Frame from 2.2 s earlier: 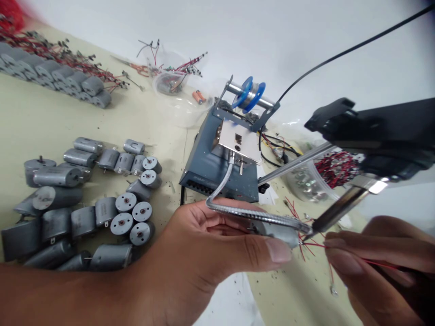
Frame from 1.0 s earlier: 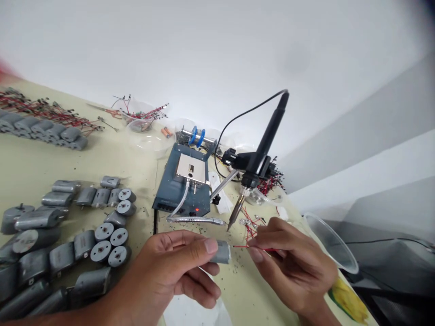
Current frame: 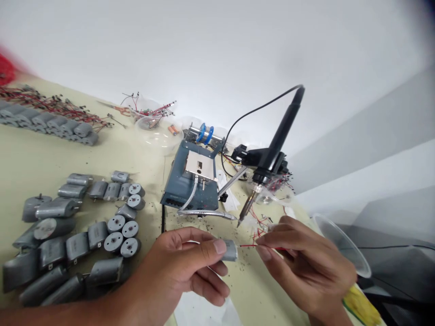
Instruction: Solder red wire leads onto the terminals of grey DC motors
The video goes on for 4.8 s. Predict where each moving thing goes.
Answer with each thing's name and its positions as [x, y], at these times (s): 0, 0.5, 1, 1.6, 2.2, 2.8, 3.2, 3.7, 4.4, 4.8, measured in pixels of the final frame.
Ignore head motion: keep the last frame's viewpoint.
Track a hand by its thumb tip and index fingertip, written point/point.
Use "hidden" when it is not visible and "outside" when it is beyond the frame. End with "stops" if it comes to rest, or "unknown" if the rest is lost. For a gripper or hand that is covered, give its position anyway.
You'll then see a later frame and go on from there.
grey DC motor: [226, 251] [223, 260] [222, 255] [219, 250] [223, 236] [224, 224] [222, 222] stops
red wire lead: [265, 247] [259, 268] [256, 263] [250, 254] [260, 238] [262, 231] [267, 230] [269, 232] [268, 234] [267, 236]
left hand: [231, 237]/[219, 248] [226, 246]/[214, 255] [225, 243]/[213, 251] [226, 242]/[211, 244] [233, 234]/[214, 230] [233, 221]/[218, 223] [241, 236]/[223, 219] [243, 235]/[222, 218] [238, 243]/[221, 223] [236, 238]/[222, 222]
right hand: [258, 239]/[259, 248] [263, 258]/[262, 272] [262, 259]/[259, 263] [255, 248]/[253, 254] [259, 233]/[255, 239] [251, 231]/[251, 232] [256, 229]/[253, 229] [257, 230]/[253, 230] [255, 233]/[254, 233] [254, 234]/[252, 236]

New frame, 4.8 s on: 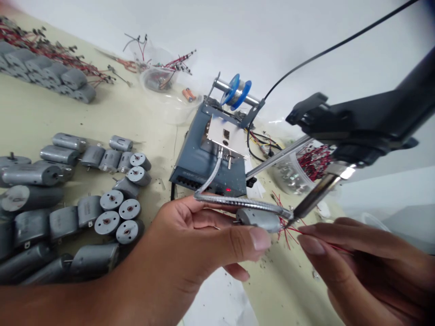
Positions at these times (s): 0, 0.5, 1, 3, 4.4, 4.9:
red and black wire lead with switch: hidden hidden hidden hidden [330, 147] [398, 157]
left hand: [294, 250]/[262, 217] [286, 252]/[262, 218] [283, 250]/[261, 226] unknown
right hand: [297, 234]/[294, 236] [301, 233]/[296, 235] [301, 233]/[301, 238] [326, 162]/[326, 165] [329, 136]/[329, 138] outside/[418, 142]

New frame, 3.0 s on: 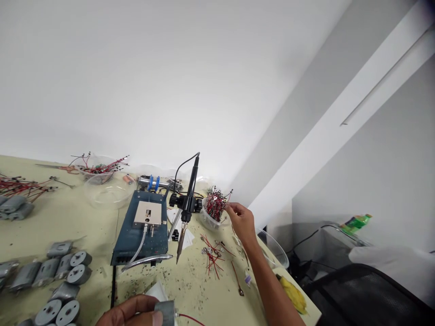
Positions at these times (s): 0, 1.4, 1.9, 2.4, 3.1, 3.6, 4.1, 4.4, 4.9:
grey DC motor: hidden hidden hidden [156, 292] [162, 279] [167, 269] [168, 263] stops
red wire lead: hidden hidden hidden [183, 300] [178, 286] hidden hidden hidden hidden
red and black wire lead with switch: hidden [220, 195] [238, 198] [222, 252] [228, 273] [199, 276] [197, 279] stops
right hand: [224, 205]/[226, 205] [217, 191]/[219, 190] [242, 188]/[240, 189] [232, 228]/[230, 228] [225, 242]/[226, 249] [191, 261]/[191, 267] [193, 262]/[190, 263] [196, 262]/[192, 265] [194, 265]/[191, 267]

